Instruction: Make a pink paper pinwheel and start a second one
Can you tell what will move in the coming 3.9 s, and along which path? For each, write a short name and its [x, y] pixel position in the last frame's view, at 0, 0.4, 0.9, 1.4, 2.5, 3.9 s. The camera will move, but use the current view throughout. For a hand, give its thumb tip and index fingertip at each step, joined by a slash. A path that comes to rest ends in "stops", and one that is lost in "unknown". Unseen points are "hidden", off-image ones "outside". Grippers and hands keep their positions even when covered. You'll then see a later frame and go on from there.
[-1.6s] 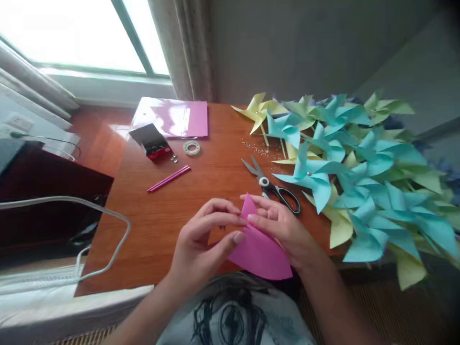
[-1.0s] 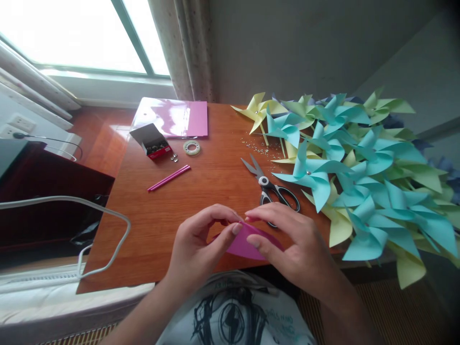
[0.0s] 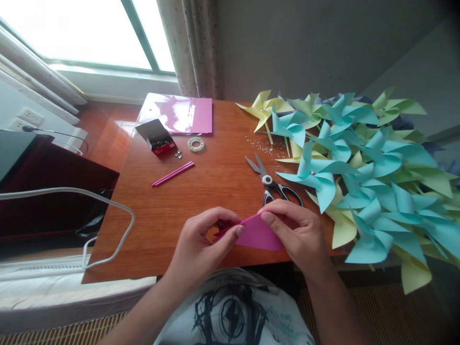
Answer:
pink paper square: [255, 235] [256, 231] [246, 221] [240, 209] [247, 183] [282, 183]
left hand: [243, 227]/[241, 228] [240, 224]/[238, 228] [230, 216]/[229, 217] [224, 203]/[220, 201] [254, 191]/[250, 186] [262, 138]/[270, 161]
right hand: [263, 214]/[259, 218] [262, 212]/[258, 217] [258, 216]/[258, 225] [257, 220]/[261, 233] [277, 204]/[284, 190] [303, 184]/[297, 188]

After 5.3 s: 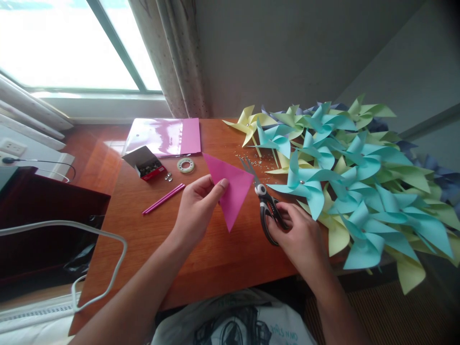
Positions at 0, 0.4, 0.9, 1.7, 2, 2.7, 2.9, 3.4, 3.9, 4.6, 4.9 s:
black and white scissors: [262, 195] [266, 197] [264, 199] [262, 198] [265, 198] [274, 190] [269, 193] [262, 196] [260, 188] stops
right hand: [267, 216]/[272, 208] [273, 221]/[265, 225] [258, 224]/[262, 221] [255, 226]/[263, 217] [257, 225]/[266, 213] [264, 212]/[273, 208] [267, 214]/[274, 209] [270, 213]/[272, 206] [267, 207]/[269, 199] stops

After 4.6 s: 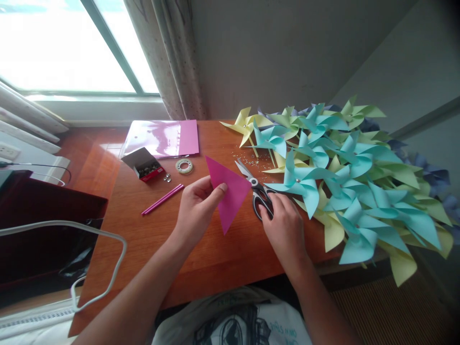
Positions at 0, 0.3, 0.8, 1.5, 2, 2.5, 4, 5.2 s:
pink paper square: [228, 192] [228, 191] [237, 198] [256, 202] [258, 207] [262, 216] [256, 206] [266, 200]
left hand: [228, 186]/[231, 188] [231, 186]/[232, 189] [243, 198]/[242, 194] [247, 199]/[246, 206] [252, 207]/[248, 213] [256, 221]/[256, 219] [234, 195]/[242, 195] [229, 195]/[238, 192]
right hand: [263, 204]/[265, 195] [263, 205]/[264, 195] [257, 204]/[255, 194] [274, 195]/[274, 194] [272, 198]/[271, 196] [266, 201]/[264, 198] [271, 200]/[265, 189] [278, 213]/[275, 189]

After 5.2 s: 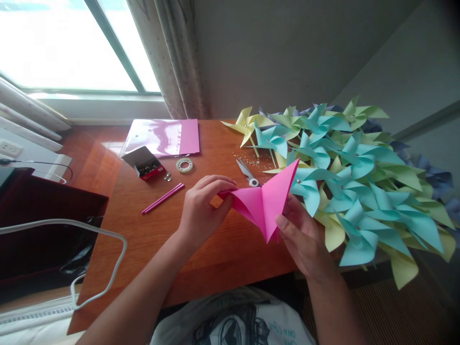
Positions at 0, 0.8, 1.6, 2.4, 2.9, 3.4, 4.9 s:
pink paper square: [267, 201] [266, 199] [252, 193] [259, 194] [266, 196] [270, 201] [214, 155]
left hand: [229, 195]/[238, 192] [231, 196]/[239, 188] [230, 189]/[234, 191] [234, 187]/[227, 172] [242, 195]/[236, 181] [243, 203]/[241, 201] [219, 176]/[220, 177]
right hand: [278, 214]/[275, 190] [276, 214]/[275, 189] [283, 203]/[277, 192] [301, 207]/[291, 201] [305, 199]/[299, 186] [307, 191]/[298, 180] [263, 209]/[266, 204]

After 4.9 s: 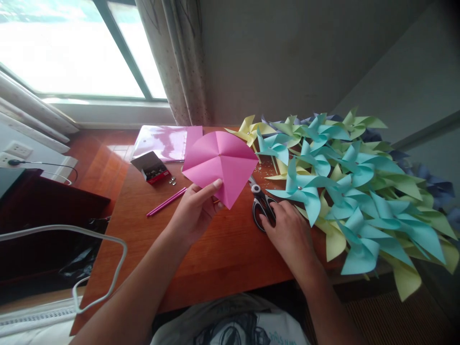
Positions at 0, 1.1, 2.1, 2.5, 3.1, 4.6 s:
pink paper square: [220, 161] [209, 156] [208, 162] [210, 164] stops
black and white scissors: [257, 193] [257, 207] [252, 226] [251, 223] stops
left hand: [224, 181]/[225, 182] [221, 181]/[217, 176] [221, 181]/[219, 177] [227, 185]/[225, 184] stops
right hand: [265, 214]/[268, 210] [260, 239]/[256, 234] [257, 259]/[256, 250] [256, 252]/[253, 248] stops

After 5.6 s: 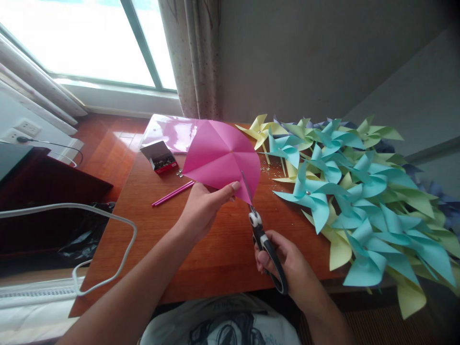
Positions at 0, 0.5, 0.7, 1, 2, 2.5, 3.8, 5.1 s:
pink paper square: [226, 157] [226, 159] [228, 160] [229, 162] [236, 167] [235, 167] [236, 164] [210, 146]
left hand: [241, 185]/[237, 181] [235, 178]/[232, 172] [236, 179]/[234, 174] [237, 179]/[235, 176] [244, 186]/[244, 183] [244, 186]/[244, 183] [245, 186]/[244, 180] [225, 170]/[219, 158]
right hand: [253, 255]/[257, 252] [252, 257]/[256, 254] [255, 256]/[256, 253] [258, 256]/[256, 253] [264, 243]/[256, 246] [262, 242]/[254, 245] [254, 245]/[252, 244] [257, 272]/[257, 259]

